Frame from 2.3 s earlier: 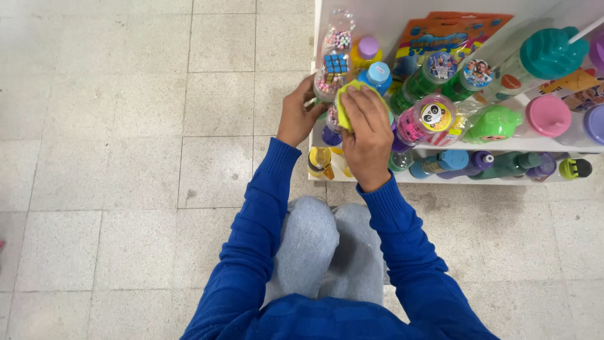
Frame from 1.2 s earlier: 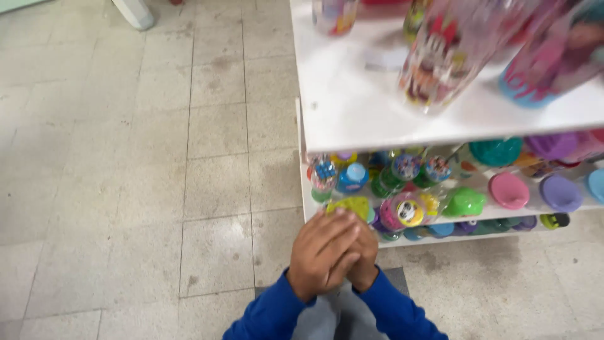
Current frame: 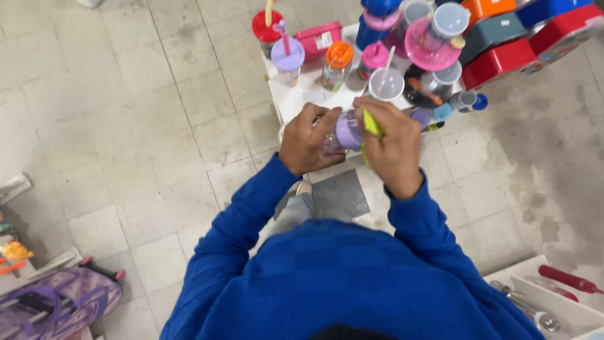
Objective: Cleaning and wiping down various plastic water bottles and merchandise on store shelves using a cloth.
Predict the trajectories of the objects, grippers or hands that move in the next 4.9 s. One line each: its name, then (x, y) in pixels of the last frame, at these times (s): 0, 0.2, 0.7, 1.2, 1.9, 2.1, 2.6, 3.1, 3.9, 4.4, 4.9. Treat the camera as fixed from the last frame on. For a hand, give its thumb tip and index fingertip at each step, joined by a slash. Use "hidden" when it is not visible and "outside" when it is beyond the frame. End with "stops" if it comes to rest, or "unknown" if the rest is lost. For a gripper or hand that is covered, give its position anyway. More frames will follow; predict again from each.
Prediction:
yellow-green cleaning cloth: (371, 127) (355, 146) (378, 103) (288, 108) (329, 110) (284, 160) (311, 103) (345, 77) (350, 104) (322, 126) (350, 89)
clear Minnie Mouse bottle with lilac flip cap: (336, 132) (338, 168) (273, 101) (275, 137) (280, 117) (285, 103) (304, 70) (317, 105) (310, 118) (295, 92) (309, 92)
left hand: (353, 151)/(340, 109) (357, 178)/(346, 150) (297, 114)/(267, 82) (295, 150)/(273, 115) (298, 129)/(275, 96) (295, 115)/(268, 82) (297, 66)/(296, 40) (284, 78)/(312, 61) (316, 145)/(316, 94) (275, 88)/(303, 72) (281, 89)/(311, 76)
right hand: (360, 112)/(354, 109) (344, 144)/(336, 137) (383, 102)/(371, 88) (293, 122)/(277, 118) (325, 118)/(319, 110) (291, 162)/(281, 157) (308, 123)/(302, 108) (339, 101)/(331, 79) (335, 124)/(336, 85) (324, 156)/(316, 124) (333, 118)/(336, 81)

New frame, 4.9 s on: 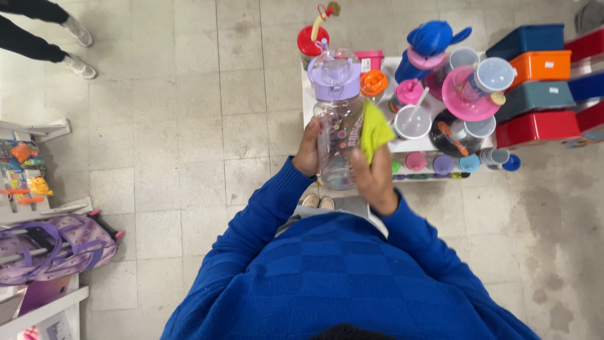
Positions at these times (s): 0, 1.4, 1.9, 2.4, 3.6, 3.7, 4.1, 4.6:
yellow-green cleaning cloth: (375, 131) hidden (330, 133) stops
clear Minnie Mouse bottle with lilac flip cap: (337, 123) (333, 134) (343, 152) (357, 173) (340, 158) (341, 159) (348, 167) (348, 169)
left hand: (310, 114)/(342, 108) (355, 156)/(340, 113) (374, 185)/(351, 129) (374, 199)/(361, 143) (359, 177)/(348, 131) (362, 179)/(349, 130) (366, 191)/(353, 143) (356, 194)/(359, 146)
right hand: (352, 154)/(364, 120) (352, 144)/(366, 83) (347, 158)/(367, 106) (407, 143)/(399, 108) (378, 202)/(356, 173) (362, 173)/(364, 164) (357, 174)/(347, 126) (378, 136)/(359, 125)

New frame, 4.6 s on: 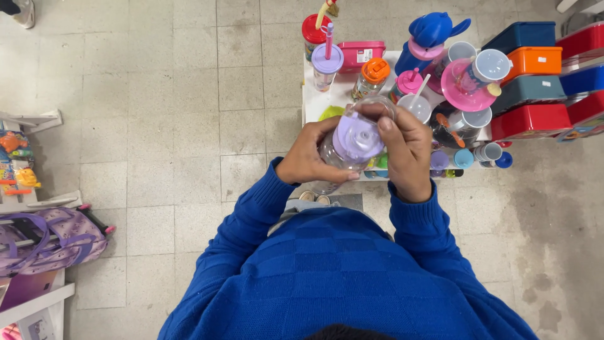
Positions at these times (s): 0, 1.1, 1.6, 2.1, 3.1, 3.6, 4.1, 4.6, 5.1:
yellow-green cleaning cloth: (331, 114) (331, 114) (344, 116) (343, 108) (319, 86) (304, 47) (284, 131) (295, 204) (248, 243)
clear Minnie Mouse bottle with lilac flip cap: (349, 147) (308, 106) (316, 115) (319, 115) (326, 122) stops
clear printed tumbler cup: (324, 79) (324, 79) (324, 79) (324, 79) (306, 76) (288, 78) (258, 122) (279, 196) (248, 234)
lilac tumbler lid with pink straw: (327, 59) (327, 59) (327, 59) (327, 59) (309, 58) (294, 59) (300, 104) (286, 199) (245, 239)
left hand: (356, 180)/(359, 132) (299, 113)/(299, 84) (331, 136)/(313, 103) (331, 136)/(316, 104) (327, 95)/(302, 63) (321, 116)/(304, 66) (344, 119)/(314, 75) (335, 185)/(307, 131) (311, 192)/(255, 144)
right hand: (380, 118)/(361, 109) (319, 158)/(336, 108) (331, 137)/(329, 126) (347, 116)/(350, 104) (333, 114)/(334, 101) (338, 97)/(339, 78) (313, 128)/(326, 126) (331, 166)/(327, 171) (300, 170)/(297, 171)

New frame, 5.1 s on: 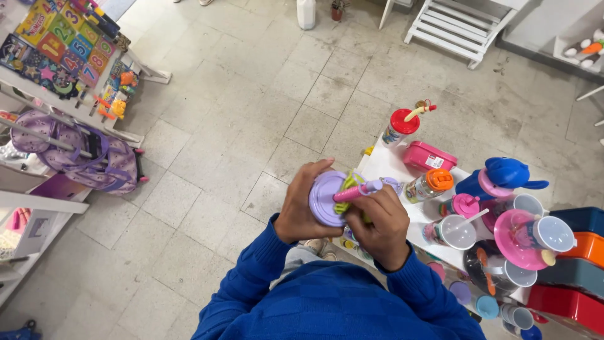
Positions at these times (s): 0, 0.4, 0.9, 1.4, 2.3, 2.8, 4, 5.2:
yellow-green cleaning cloth: (351, 193) (342, 199) (402, 208) (402, 243) (370, 232) (376, 247) (380, 254) (400, 250)
clear printed tumbler cup: (322, 203) (317, 202) (381, 227) (375, 249) (364, 291) (350, 252) (346, 270) (355, 265)
lilac tumbler lid with pink straw: (333, 197) (354, 190) (400, 225) (391, 251) (379, 297) (366, 251) (363, 272) (367, 267)
left hand: (347, 224)/(331, 159) (361, 209)/(349, 173) (389, 247)/(394, 184) (392, 248)/(374, 188) (366, 298)/(384, 212) (376, 245)/(357, 184) (374, 267)/(362, 228) (376, 266)/(359, 204)
right hand: (351, 201)/(348, 200) (344, 207)/(340, 201) (395, 231)/(397, 222) (388, 239)/(389, 238) (372, 247)/(378, 251) (367, 252)/(367, 245) (370, 242)/(374, 236) (392, 243)/(395, 236)

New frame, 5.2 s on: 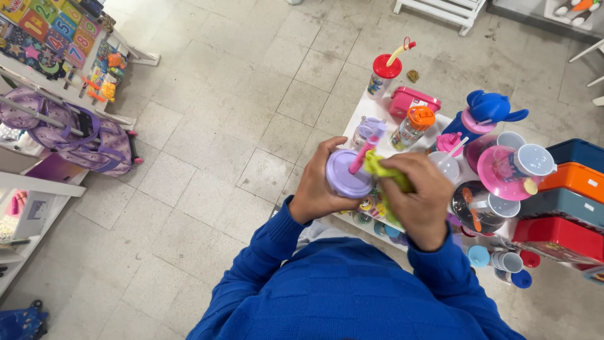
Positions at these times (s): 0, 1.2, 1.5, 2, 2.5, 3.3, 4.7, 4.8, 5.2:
yellow-green cleaning cloth: (387, 178) (369, 167) (350, 175) (376, 156) (376, 167) (398, 148) (396, 156) (404, 160) (401, 163)
clear printed tumbler cup: (340, 179) (343, 181) (344, 169) (342, 181) (342, 178) (359, 170) (363, 178) (366, 183) (367, 196)
lilac tumbler lid with pink straw: (350, 173) (354, 175) (358, 162) (351, 174) (350, 170) (386, 157) (385, 156) (388, 160) (394, 171)
left hand: (365, 198)/(347, 138) (367, 202)/(349, 135) (377, 182)/(351, 134) (368, 199)/(346, 128) (368, 197)/(330, 117) (369, 183)/(346, 149) (373, 207)/(351, 165) (376, 215)/(357, 172) (362, 233)/(381, 200)
right hand: (380, 172)/(381, 163) (382, 170)/(372, 168) (356, 184)/(352, 176) (383, 176)/(374, 179) (382, 171)/(371, 168) (365, 170)/(382, 130) (369, 168)/(376, 133) (376, 177)/(375, 136) (395, 200)/(376, 148)

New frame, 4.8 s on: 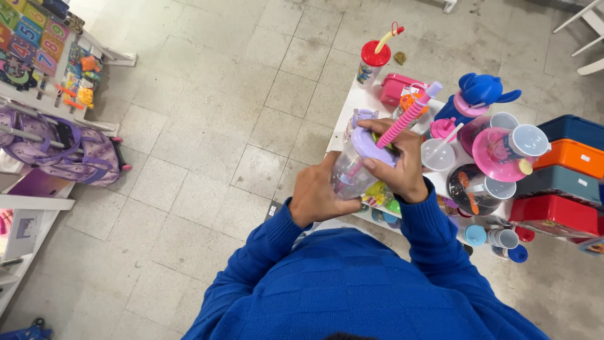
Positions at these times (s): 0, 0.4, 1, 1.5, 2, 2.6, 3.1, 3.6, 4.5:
yellow-green cleaning cloth: (389, 145) (386, 149) (376, 145) (378, 157) (374, 165) (367, 166) (383, 167) (394, 171) (404, 174)
clear printed tumbler cup: (353, 172) (355, 185) (343, 166) (341, 165) (324, 171) (333, 166) (335, 165) (345, 170) (355, 207)
lilac tumbler lid with pink straw: (374, 146) (380, 157) (354, 133) (354, 134) (347, 149) (339, 141) (351, 142) (392, 144) (380, 152)
left hand: (365, 203)/(344, 160) (352, 222)/(369, 188) (360, 202)/(351, 144) (354, 196)/(342, 133) (324, 204)/(339, 153) (366, 172)/(326, 128) (358, 186)/(327, 123) (352, 191)/(344, 138) (349, 236)/(365, 178)
right hand: (362, 166)/(359, 124) (382, 187)/(360, 135) (358, 154)/(359, 126) (365, 154)/(363, 135) (344, 174)/(359, 151) (343, 159)/(347, 146) (358, 170)/(366, 147) (372, 175)/(386, 124) (371, 191)/(386, 135)

